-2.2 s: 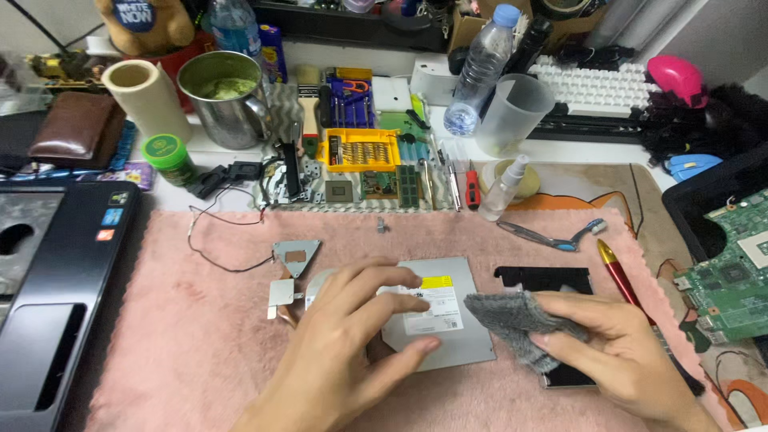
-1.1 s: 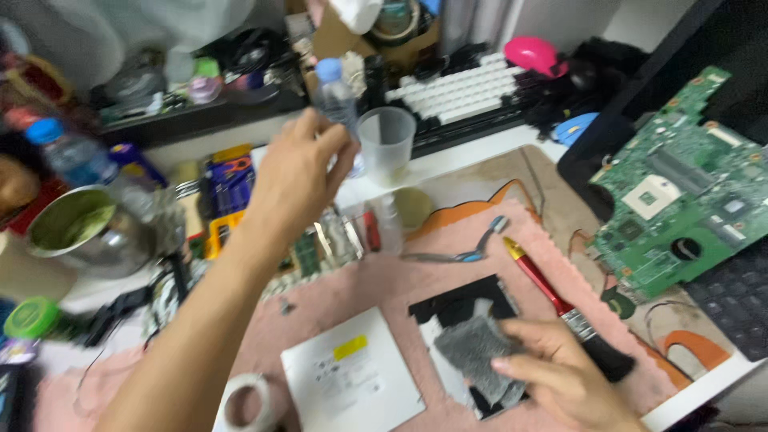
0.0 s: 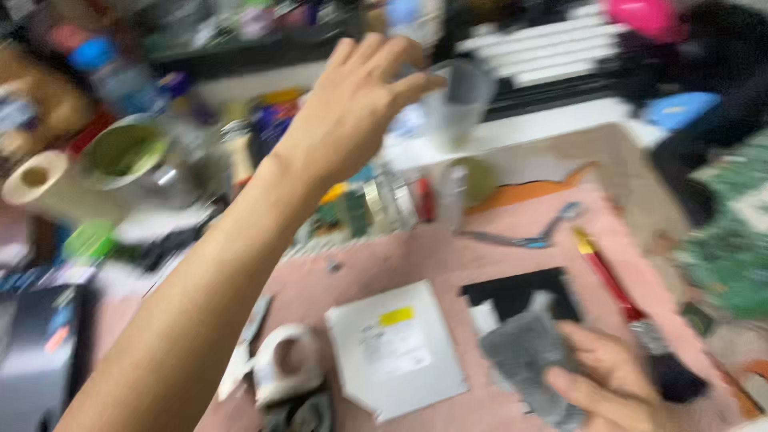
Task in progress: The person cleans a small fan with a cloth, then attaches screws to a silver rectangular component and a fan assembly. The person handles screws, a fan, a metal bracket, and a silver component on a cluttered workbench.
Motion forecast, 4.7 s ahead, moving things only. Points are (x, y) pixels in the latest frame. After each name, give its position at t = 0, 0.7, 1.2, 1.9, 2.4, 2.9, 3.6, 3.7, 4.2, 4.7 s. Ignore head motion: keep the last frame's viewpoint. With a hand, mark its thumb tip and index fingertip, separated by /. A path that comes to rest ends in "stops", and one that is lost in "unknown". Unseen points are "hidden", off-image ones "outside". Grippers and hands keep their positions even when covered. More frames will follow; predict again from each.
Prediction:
gray cleaning cloth: (530, 360) (295, 329) (307, 385) (271, 423) (207, 391) (210, 399) (205, 364) (197, 333) (223, 311) (227, 305)
laptop fan and copper heatsink assembly: (286, 370) (286, 370) (279, 382) (276, 375) (277, 398) (273, 393) (250, 396) (248, 395) (243, 392) (247, 388)
left hand: (381, 97)/(443, 80) outside outside (244, 422)/(205, 423) (243, 424)/(169, 404) (240, 424)/(132, 403) (225, 428)/(121, 403) (222, 429)/(124, 400) (225, 426)/(122, 402) (235, 426)/(130, 401)
right hand: (550, 383)/(521, 344) (323, 340)/(279, 326) (326, 390)/(276, 378) (316, 396)/(254, 417) (209, 385)/(192, 392) (211, 389)/(215, 377) (193, 393)/(198, 377) (187, 356)/(191, 334) (212, 346)/(208, 318) (211, 325)/(221, 310)

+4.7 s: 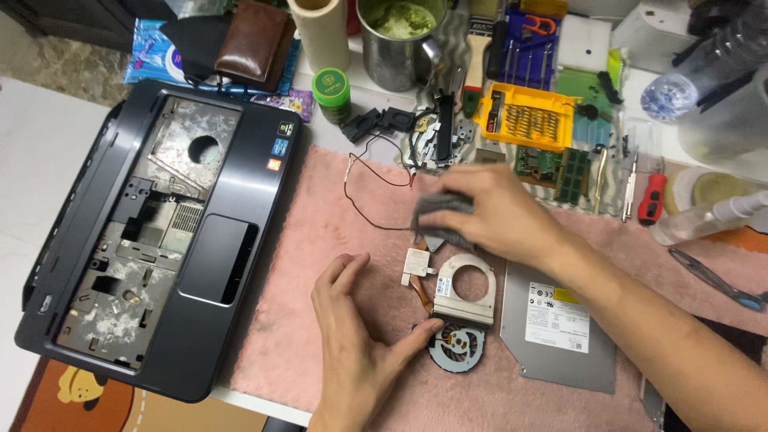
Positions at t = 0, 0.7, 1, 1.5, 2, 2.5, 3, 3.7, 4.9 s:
gray cleaning cloth: (439, 212) (537, 375) outside outside (606, 423) (450, 321) (473, 317) (536, 293) (512, 280)
laptop fan and copper heatsink assembly: (454, 298) (462, 320) (462, 320) (480, 310) (459, 392) (435, 370) (427, 360) (447, 355) (500, 409)
left hand: (436, 323)/(362, 258) (412, 331)/(404, 296) (432, 324)/(453, 292) (449, 303)/(468, 278) (436, 327)/(412, 361) (458, 406)/(431, 303) (451, 396)/(425, 306) (435, 333)/(438, 311) (454, 357)/(462, 349)
right hand: (420, 223)/(430, 213) (520, 362)/(513, 345) outside/(558, 416) (556, 425)/(565, 407) (590, 401)/(588, 378) (460, 327)/(443, 306) (489, 332)/(460, 314) (532, 281)/(532, 235) (570, 360)/(543, 330)

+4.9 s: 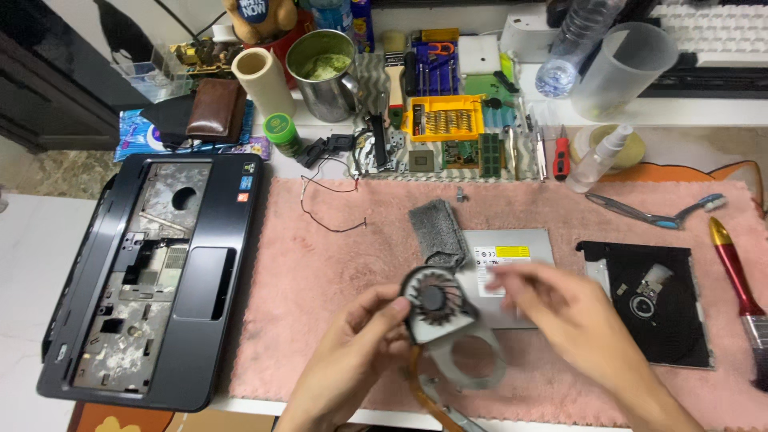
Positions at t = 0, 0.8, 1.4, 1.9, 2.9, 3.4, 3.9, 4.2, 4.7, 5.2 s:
gray cleaning cloth: (438, 232) (463, 265) (438, 308) (436, 289) (411, 261) stops
laptop fan and copper heatsink assembly: (446, 336) (406, 311) (424, 319) (419, 325) (372, 307) (459, 306) (644, 290) (714, 290) (591, 286) (539, 269)
silver optical drive cover with label: (510, 270) (510, 270) (510, 270) (510, 270) (510, 270) (510, 270) (549, 274) (540, 274) (536, 238) (511, 264)
left hand: (404, 305)/(413, 299) (354, 299)/(363, 295) (405, 328)/(393, 311) (414, 330)/(401, 320) (317, 302)/(320, 288) (412, 291)/(413, 271) (512, 341)/(504, 227) (500, 330)/(509, 219) (501, 300)/(483, 190) (469, 323)/(468, 208)
right hand: (508, 292)/(487, 277) (445, 275)/(430, 249) (425, 322)/(413, 302) (401, 272)/(405, 258) (422, 250)/(426, 211) (523, 324)/(509, 324) (702, 329)/(685, 306) outside (646, 313)/(632, 298) (604, 343)/(576, 324)

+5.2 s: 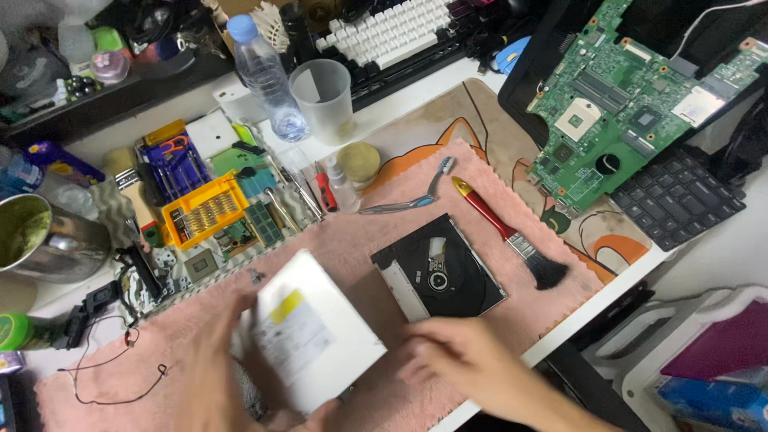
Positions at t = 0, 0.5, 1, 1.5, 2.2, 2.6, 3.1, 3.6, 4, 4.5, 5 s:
laptop fan and copper heatsink assembly: (358, 303) (310, 315) stops
silver optical drive cover with label: (310, 334) (440, 284) (455, 272) (455, 274) (445, 275) stops
black optical drive tray body: (439, 276) (439, 276) (439, 276) (439, 276) (429, 225) (419, 231) stops
left hand: (319, 400)/(264, 293) (448, 348)/(407, 235) (468, 334)/(426, 226) (472, 330)/(429, 228) (470, 332)/(438, 258) (450, 344)/(405, 248) (444, 347)/(386, 244) (444, 346)/(396, 251) (449, 346)/(402, 252) (447, 339)/(403, 251) (450, 335)/(418, 266)
right hand: (416, 349)/(398, 340) (528, 268)/(507, 257) (520, 263)/(503, 256) (518, 258)/(502, 251) (501, 269)/(483, 256) (480, 280)/(471, 258) (477, 278)/(467, 254) (477, 278)/(471, 250) (479, 275)/(469, 252) stops

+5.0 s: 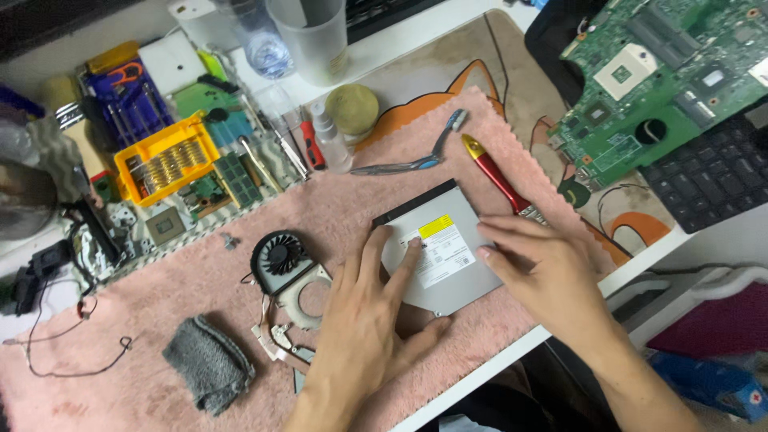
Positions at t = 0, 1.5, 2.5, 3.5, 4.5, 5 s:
gray cleaning cloth: (209, 364) (209, 364) (209, 364) (209, 364) (200, 373) (99, 411)
laptop fan and copper heatsink assembly: (292, 288) (292, 288) (292, 288) (337, 288) (394, 293) (394, 293)
silver optical drive cover with label: (440, 252) (438, 254) (404, 335) (280, 428) outside (298, 397)
black optical drive tray body: (416, 202) (419, 196) (312, 317) outside outside (207, 424)
left hand: (449, 321)/(418, 243) (453, 335)/(418, 214) (350, 327)/(358, 300) outside/(232, 422) outside (249, 423)/(240, 387)
right hand: (482, 251)/(477, 228) (483, 253)/(485, 236) (440, 242)/(400, 254) (336, 247)/(336, 219) (152, 372)/(157, 352) (245, 269)/(245, 256)

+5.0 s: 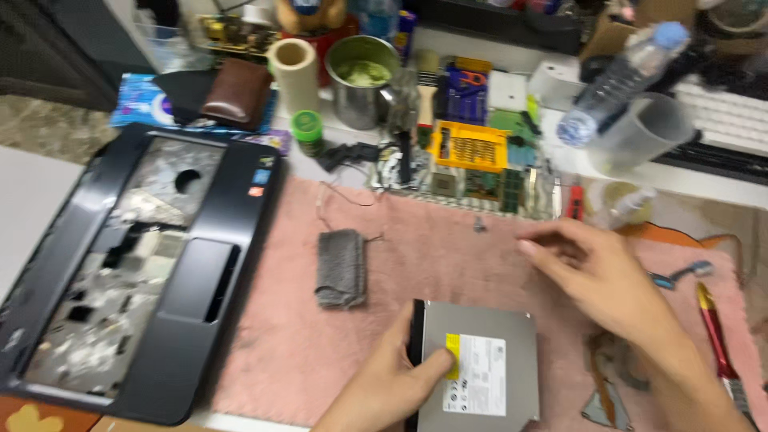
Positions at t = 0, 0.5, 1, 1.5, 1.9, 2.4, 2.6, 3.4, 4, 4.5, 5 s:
silver optical drive cover with label: (478, 370) (462, 348) (471, 343) (487, 334) (487, 334) (483, 332) (480, 339) (476, 344) stops
black optical drive tray body: (415, 334) (412, 315) (422, 316) (425, 322) (428, 327) (433, 335) (430, 343) (422, 353) stops
thin metal pin: hidden (675, 300) (570, 241) (575, 234) (579, 229) (584, 222) (553, 267) (486, 225) (512, 215) (530, 208) hidden
left hand: (448, 357)/(447, 326) (446, 336)/(424, 315) (442, 330)/(422, 268) (496, 270)/(503, 266) (487, 265)/(492, 265) (500, 293)/(499, 275) (492, 301)/(496, 283) (485, 305)/(475, 287) stops
right hand: (526, 250)/(519, 241) (676, 314)/(667, 300) (569, 250)/(562, 236) (555, 202)/(558, 212) (548, 202)/(557, 223) (581, 238)/(585, 239) (577, 281)/(557, 269) (502, 233)/(491, 217) (558, 204)/(564, 169) (537, 212)/(532, 202) (542, 220)/(542, 218)

